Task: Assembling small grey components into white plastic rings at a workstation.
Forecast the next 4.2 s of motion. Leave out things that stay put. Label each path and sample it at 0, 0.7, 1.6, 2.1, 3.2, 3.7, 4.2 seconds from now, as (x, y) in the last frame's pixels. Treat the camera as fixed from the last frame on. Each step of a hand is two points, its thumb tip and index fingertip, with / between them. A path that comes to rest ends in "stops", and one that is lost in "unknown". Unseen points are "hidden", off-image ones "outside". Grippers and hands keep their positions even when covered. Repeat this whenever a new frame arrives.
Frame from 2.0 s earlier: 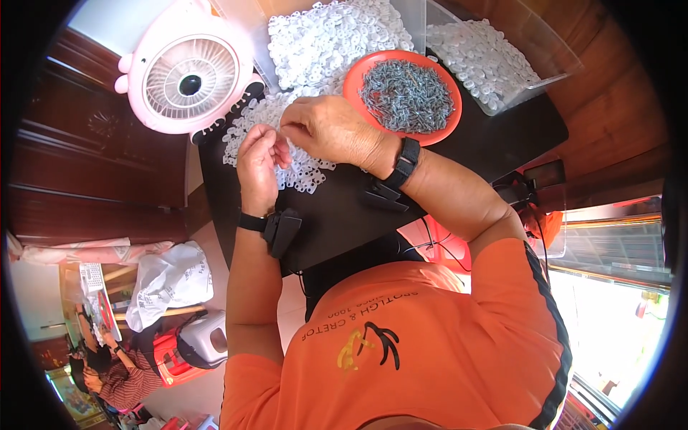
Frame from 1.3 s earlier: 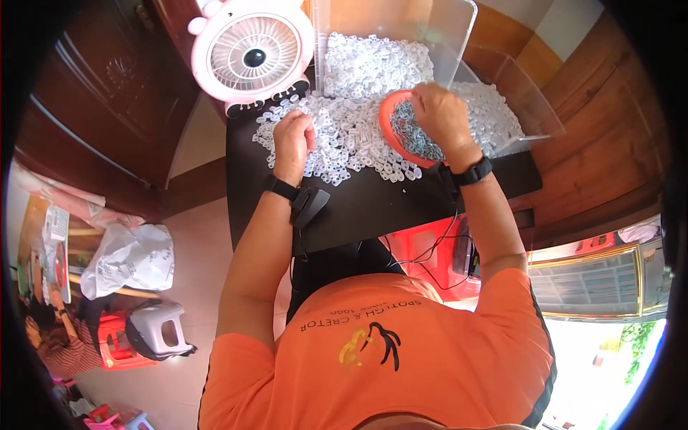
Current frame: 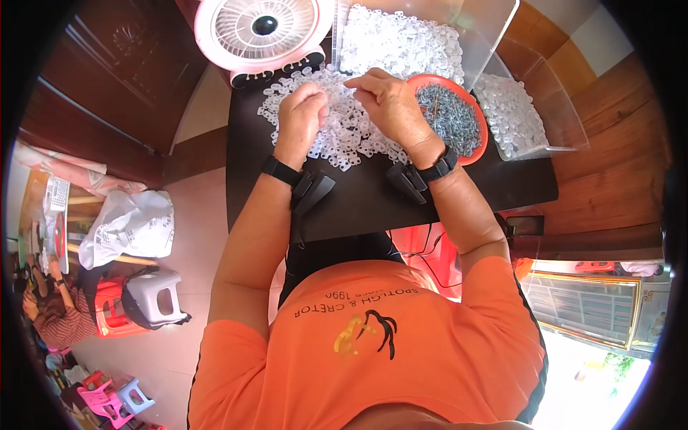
left hand: (324, 96)/(327, 104) (311, 92)/(308, 93) (329, 106)/(329, 98) (327, 102)/(327, 96) (331, 108)/(334, 108) (328, 103)/(332, 105) (339, 110)/(348, 118)
right hand: (361, 94)/(351, 86) (363, 87)/(376, 93) (362, 90)/(371, 93) (367, 114)/(370, 112) (357, 113)/(360, 108) (352, 114)/(354, 110) (344, 99)/(343, 102)

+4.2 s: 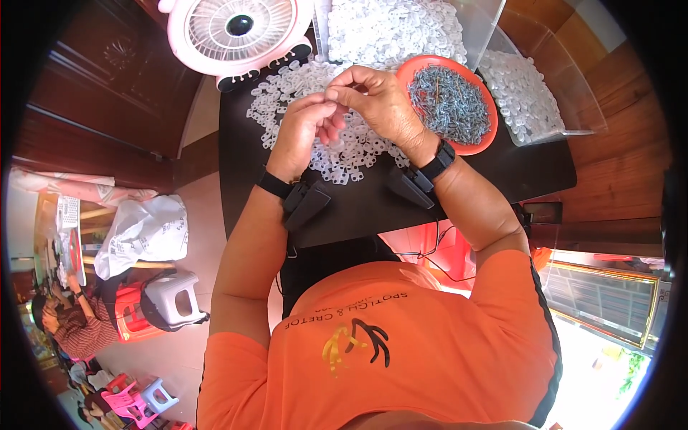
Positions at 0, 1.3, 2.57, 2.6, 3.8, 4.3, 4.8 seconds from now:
left hand: (329, 104)/(341, 111) (320, 94)/(324, 102) (328, 98)/(328, 114) stops

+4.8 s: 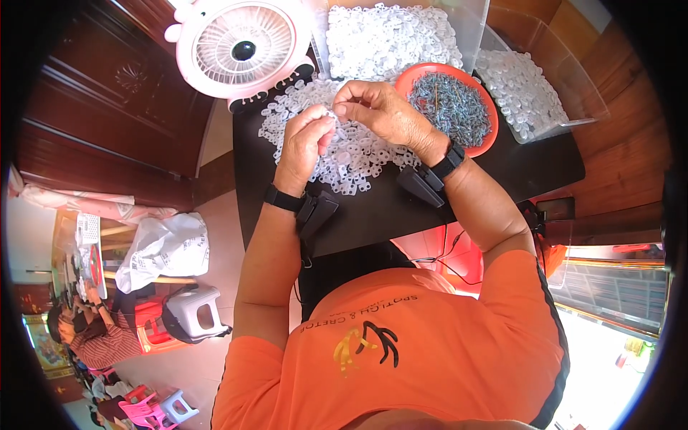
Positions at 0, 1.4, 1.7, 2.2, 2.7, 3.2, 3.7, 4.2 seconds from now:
white plastic ring: (330, 113) (299, 104) (289, 101) (286, 101) (287, 100) (305, 103) stops
left hand: (328, 116)/(331, 133) (300, 107)/(305, 123) (292, 104)/(298, 119) (287, 104)/(294, 115) (287, 104)/(294, 114) (307, 106)/(313, 120) stops
right hand: (339, 110)/(337, 112) (341, 124)/(337, 117) (340, 168)/(331, 160) (340, 153)/(335, 145) (343, 147)/(340, 138) (347, 136)/(347, 131) (346, 109)/(348, 102) (362, 116)/(361, 106)

